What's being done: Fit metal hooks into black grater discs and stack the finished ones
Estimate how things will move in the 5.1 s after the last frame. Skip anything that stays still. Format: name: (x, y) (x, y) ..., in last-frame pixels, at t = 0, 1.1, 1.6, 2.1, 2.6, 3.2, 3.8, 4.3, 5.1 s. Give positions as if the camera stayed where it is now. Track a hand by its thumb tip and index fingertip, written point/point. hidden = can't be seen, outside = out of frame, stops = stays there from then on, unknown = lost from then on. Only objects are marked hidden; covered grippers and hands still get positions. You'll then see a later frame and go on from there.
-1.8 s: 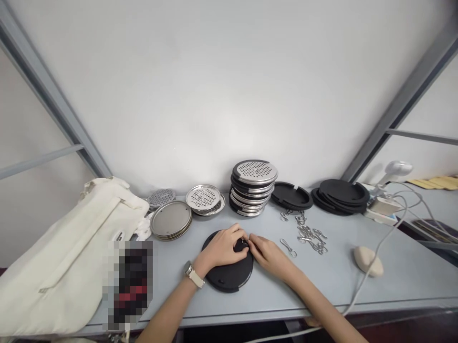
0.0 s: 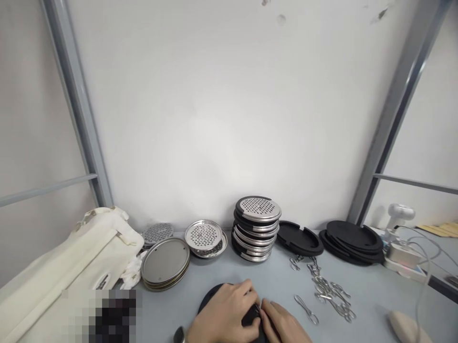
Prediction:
black grater disc: (229, 319) (232, 340) stops
right hand: (262, 313)/(259, 323) (262, 314)/(264, 333) (263, 316)/(265, 332) (264, 316)/(265, 331) (263, 316)/(261, 329) (263, 315)/(265, 331) (262, 317)/(266, 329) (262, 317)/(265, 331) (263, 317)/(268, 333)

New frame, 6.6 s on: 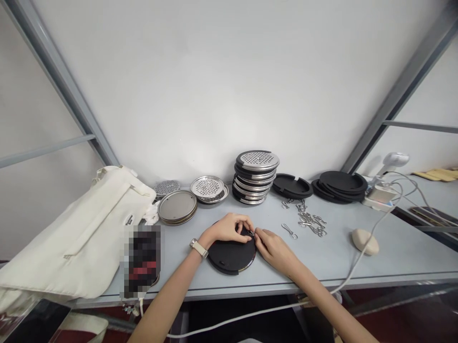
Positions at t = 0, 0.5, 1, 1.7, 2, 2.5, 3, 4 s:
left hand: (249, 240)/(253, 233) (248, 239)/(255, 231) (251, 237)/(258, 230) (257, 238)/(256, 231) (252, 246)/(254, 225) (245, 276)/(247, 243) (246, 278)/(245, 244) (243, 276)/(245, 244)
right hand: (256, 236)/(256, 244) (255, 235)/(257, 245) (258, 236)/(259, 244) (260, 239)/(262, 247) (259, 240)/(262, 248) (259, 240)/(262, 249) (259, 236)/(259, 243) (259, 239)/(247, 229)

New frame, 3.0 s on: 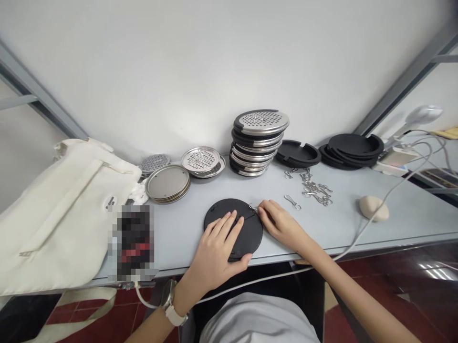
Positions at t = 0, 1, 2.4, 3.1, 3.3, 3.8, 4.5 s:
right hand: (260, 210)/(259, 217) (260, 213)/(246, 204) (258, 213)/(249, 207) (258, 215)/(251, 209) stops

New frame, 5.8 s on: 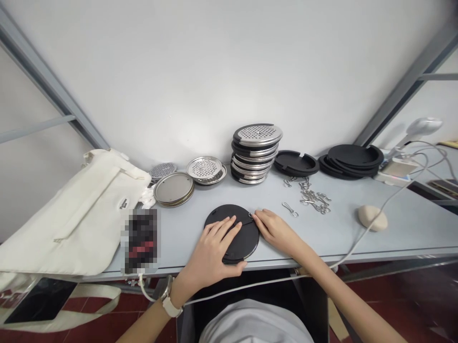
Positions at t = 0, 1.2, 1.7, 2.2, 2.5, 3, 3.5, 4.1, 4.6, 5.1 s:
right hand: (254, 216)/(257, 227) (255, 216)/(255, 227) (254, 216)/(258, 230) (256, 218)/(258, 225) (256, 217)/(256, 225) (257, 217)/(251, 217) (256, 220)/(246, 215) (255, 220)/(246, 214) (255, 220)/(249, 216) (255, 219)/(250, 218)

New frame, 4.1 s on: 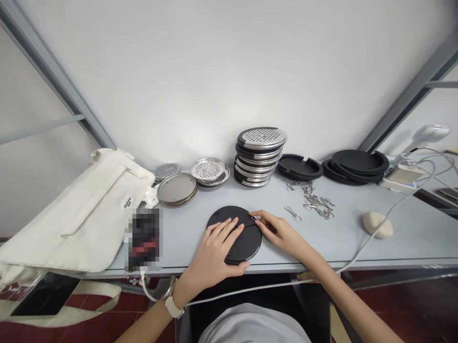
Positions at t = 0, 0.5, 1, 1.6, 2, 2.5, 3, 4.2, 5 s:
right hand: (257, 222)/(249, 216) (257, 222)/(251, 218) (258, 222)/(253, 220) (260, 221)/(258, 221) (259, 220)/(256, 222) (259, 221)/(248, 215) (258, 223)/(249, 215) (260, 220)/(255, 223) (259, 221)/(249, 217)

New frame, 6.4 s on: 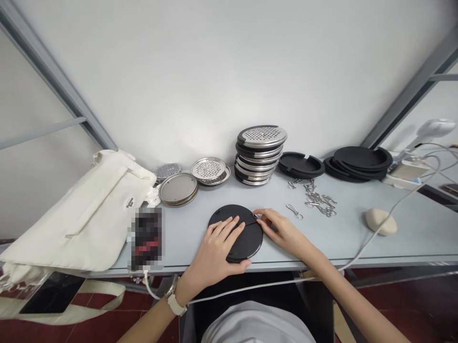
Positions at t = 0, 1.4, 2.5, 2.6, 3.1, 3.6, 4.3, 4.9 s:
right hand: (260, 221)/(253, 215) (260, 220)/(254, 220) (263, 212)/(258, 213) (262, 211)/(258, 210) (260, 217)/(254, 211) stops

